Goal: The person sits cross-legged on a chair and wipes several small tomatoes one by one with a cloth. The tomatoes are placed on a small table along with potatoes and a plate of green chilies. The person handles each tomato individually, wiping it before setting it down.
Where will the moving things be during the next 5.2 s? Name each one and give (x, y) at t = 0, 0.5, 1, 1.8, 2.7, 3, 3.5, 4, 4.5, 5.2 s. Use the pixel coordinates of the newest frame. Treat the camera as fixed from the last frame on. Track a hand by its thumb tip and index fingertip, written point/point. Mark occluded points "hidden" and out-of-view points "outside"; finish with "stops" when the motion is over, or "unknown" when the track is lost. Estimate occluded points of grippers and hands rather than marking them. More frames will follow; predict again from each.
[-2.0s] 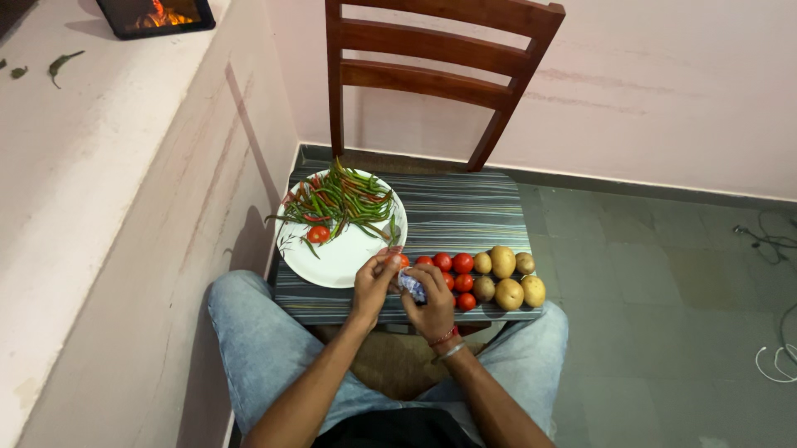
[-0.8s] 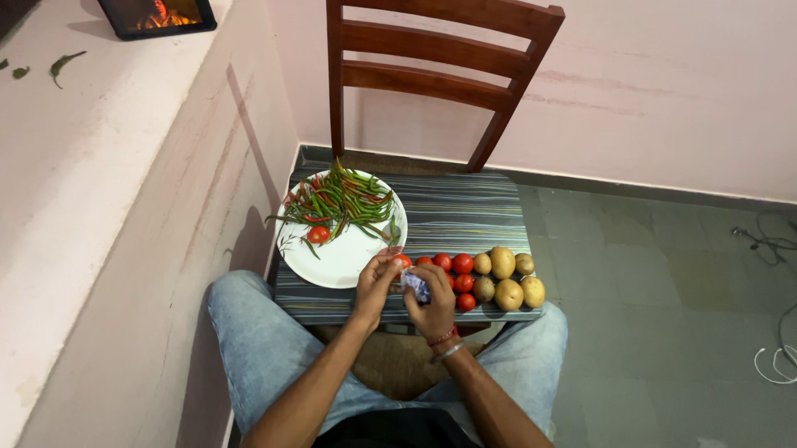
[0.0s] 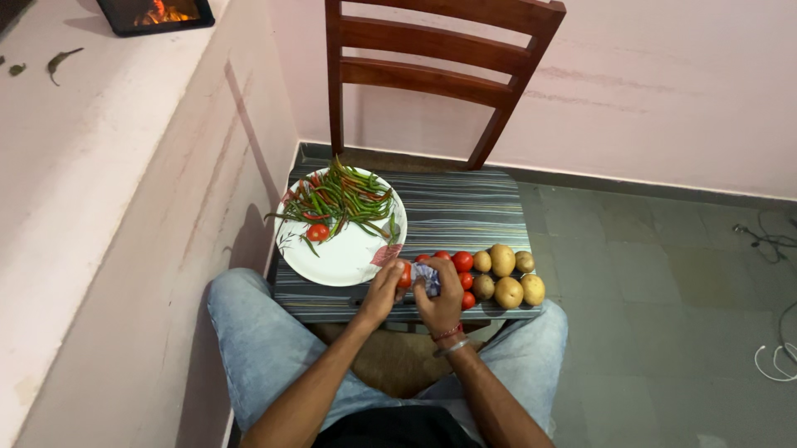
blue and white cloth: (426, 277) (425, 282) (427, 279) (411, 287) (421, 280) (422, 280) (416, 285) (431, 278) (447, 273) (516, 253)
orange-red tomato: (405, 275) (405, 270) (404, 277) (401, 261) (401, 270) (401, 267) (402, 266) (405, 279) (405, 267) (427, 274)
left hand: (398, 263)/(411, 272) (399, 260)/(412, 266) (398, 262)/(405, 282) (392, 256)/(408, 257) (395, 258)/(406, 264) (392, 256)/(405, 265) (394, 260)/(402, 265) (400, 266)/(413, 270) (412, 270)/(403, 258) (424, 289)/(418, 262)
right hand: (419, 278)/(423, 264) (418, 280)/(423, 266) (420, 279)/(424, 265) (406, 288)/(408, 270) (416, 278)/(420, 264) (417, 278)/(421, 264) (410, 283)/(415, 269) (423, 278)/(425, 264) (441, 272)/(445, 258) (508, 249)/(519, 239)

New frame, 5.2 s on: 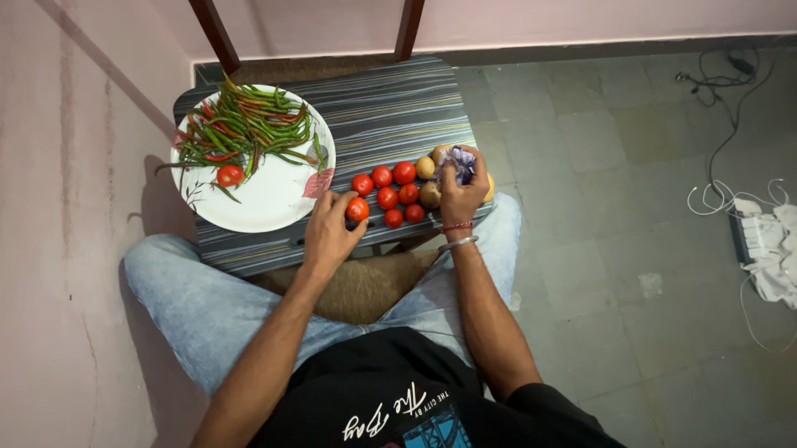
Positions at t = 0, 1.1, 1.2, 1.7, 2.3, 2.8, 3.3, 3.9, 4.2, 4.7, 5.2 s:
blue and white cloth: (458, 165) (452, 161) (453, 162) (448, 170) (426, 187) (395, 201) (380, 210) (373, 210) (384, 206) (370, 211) (368, 215)
small red tomato: (229, 175) (229, 175) (229, 175) (233, 173) (241, 176) (345, 197) (353, 200) (348, 199) (355, 206) (341, 200) (349, 220)
left hand: (365, 222)/(353, 194) (369, 217)/(348, 194) (370, 220)/(347, 193) (256, 181)/(224, 163) (254, 184)/(228, 170) (353, 207)/(344, 190) (361, 212)/(355, 192) (355, 208)/(348, 189) (366, 219)/(357, 196) (354, 206)/(348, 193) (365, 236)/(353, 211)
right hand: (450, 162)/(460, 148) (444, 158)/(452, 146) (444, 159)/(453, 146) (438, 167)/(442, 153) (419, 184)/(423, 173) (388, 200)/(393, 186) (372, 209)/(374, 194) (367, 210)/(369, 194) (376, 205)/(378, 190) (363, 213)/(363, 199) (361, 219)/(358, 200)

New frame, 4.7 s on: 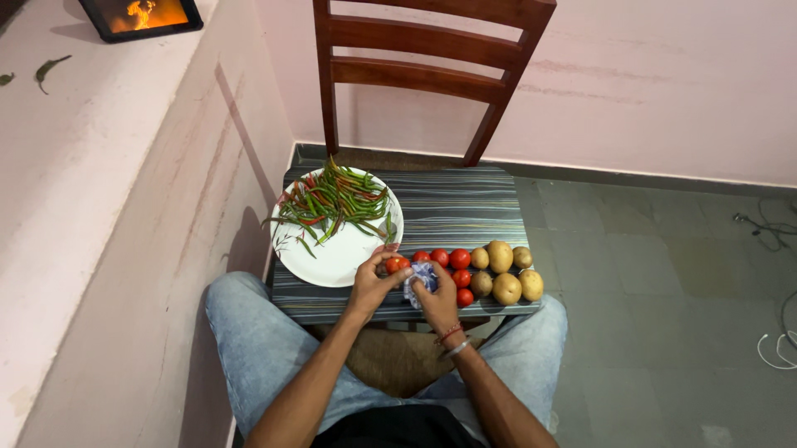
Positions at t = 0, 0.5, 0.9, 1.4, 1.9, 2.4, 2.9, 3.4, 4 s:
blue and white cloth: (421, 279) (421, 281) (419, 280) (412, 283) (420, 280) (413, 283) (434, 276) (426, 279) (499, 248)
small red tomato: (397, 265) (400, 285) (397, 281) (395, 281) (399, 280) (396, 282) (416, 275) (395, 261) (406, 289)
left hand: (409, 272)/(404, 260) (413, 302)/(405, 276) (410, 296)/(404, 268) (411, 295)/(404, 257) (410, 294)/(404, 251) (412, 293)/(404, 244) (428, 291)/(417, 247) (408, 272)/(398, 242) (416, 300)/(406, 279)
right hand: (414, 280)/(416, 267) (414, 284)/(414, 267) (412, 284)/(414, 267) (406, 287)/(408, 269) (414, 283)/(417, 266) (408, 286)/(410, 268) (436, 270)/(428, 266) (430, 272)/(422, 267) (500, 245)/(500, 240)

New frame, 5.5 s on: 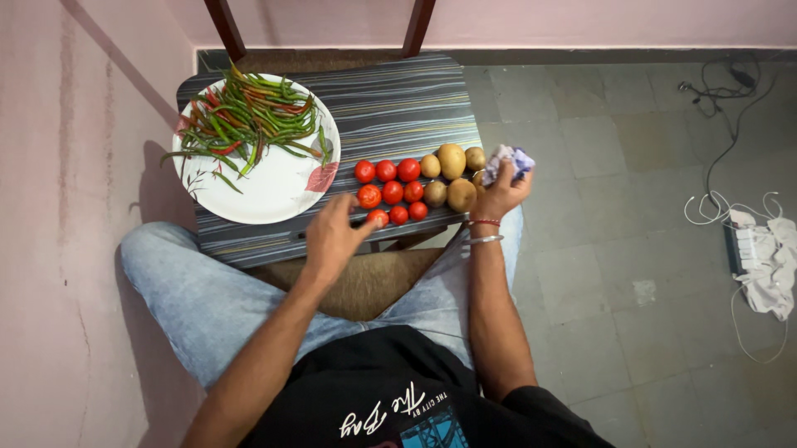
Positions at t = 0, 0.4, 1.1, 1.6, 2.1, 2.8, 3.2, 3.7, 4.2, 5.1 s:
blue and white cloth: (509, 163) (523, 174) (532, 188) (484, 184) (349, 198) (369, 190) (358, 215) (381, 217) (364, 220) (340, 245)
dark reddish chili: hidden hidden (264, 152) (270, 156) (332, 192) (352, 201) (346, 209) (338, 221) (268, 253) (268, 253)
left hand: (379, 221)/(356, 205) (260, 165)/(241, 156) (270, 155)/(260, 151) (262, 153)/(272, 149) (336, 189)/(349, 197) (345, 210)/(360, 197) (347, 215)/(361, 210) (331, 198)/(337, 199) (274, 172)/(279, 159) outside
right hand: (508, 158)/(510, 154) (526, 168)/(524, 163) (535, 179)/(533, 177) (473, 179)/(486, 169) (351, 209)/(344, 185) (370, 202)/(366, 178) (356, 222)/(351, 201) (368, 221)/(377, 200) (352, 221)/(359, 201) (335, 254)/(332, 234)

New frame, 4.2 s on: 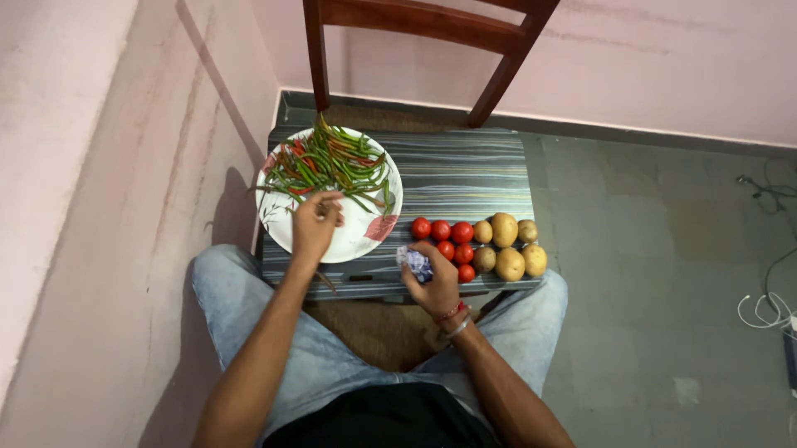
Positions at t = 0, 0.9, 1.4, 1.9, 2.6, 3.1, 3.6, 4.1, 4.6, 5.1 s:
blue and white cloth: (416, 263) (390, 283) (393, 278) (391, 279) (401, 277) (408, 275) (423, 258) (405, 266) (407, 268) (432, 251)
dark reddish chili: (326, 281) (326, 281) (326, 281) (326, 281) (321, 279) (339, 266) hidden hidden hidden (401, 243)
left hand: (335, 206)/(341, 195) (189, 5)/outside outside (235, 42)/(216, 19) (326, 285)/(315, 280) (340, 275)/(337, 268) (409, 250)/(422, 240) (398, 254)/(410, 246) (400, 252)/(411, 243) (395, 254)/(407, 239)
right hand: (404, 262)/(413, 244) (383, 292)/(383, 272) (385, 285)/(387, 265) (383, 286)/(386, 265) (392, 283)/(398, 262) (395, 277)/(402, 259) (418, 262)/(421, 241) (401, 270)/(402, 249) (403, 271)/(404, 251) (424, 254)/(428, 234)

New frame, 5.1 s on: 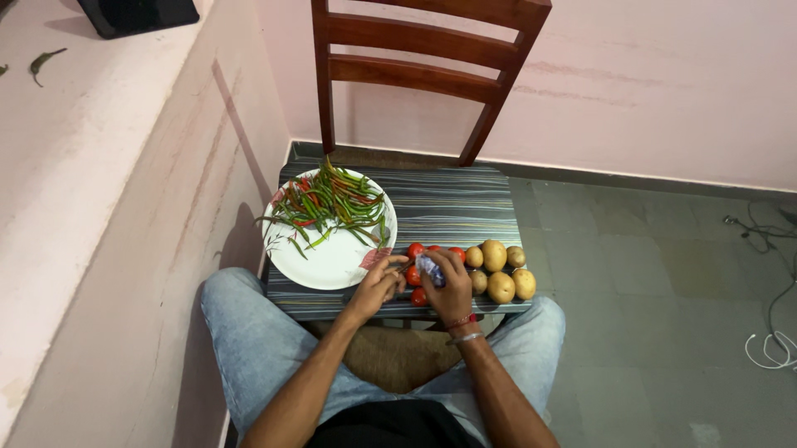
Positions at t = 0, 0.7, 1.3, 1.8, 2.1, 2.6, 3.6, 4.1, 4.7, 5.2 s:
blue and white cloth: (430, 268) (419, 275) (433, 265) (416, 275) (442, 264) (431, 278) (534, 190) (548, 265) (515, 194) (530, 244)
dark reddish chili: (401, 265) (399, 264) (404, 266) (405, 258) (406, 252) (418, 264) (488, 202) stops
left hand: (396, 275)/(407, 261) (389, 265)/(400, 260) (397, 270)/(407, 262) (399, 272)/(409, 269) (395, 264)/(403, 260) (411, 272)/(415, 261) (370, 254)/(373, 244) (363, 254)/(363, 248) stops
right hand: (422, 271)/(425, 252) (414, 277)/(415, 259) (425, 267)/(429, 249) (412, 277)/(413, 259) (435, 265)/(439, 244) (425, 266)/(430, 263) (523, 188)/(534, 194) (534, 252)/(542, 266) (509, 196)/(519, 194) (520, 230)/(523, 235)

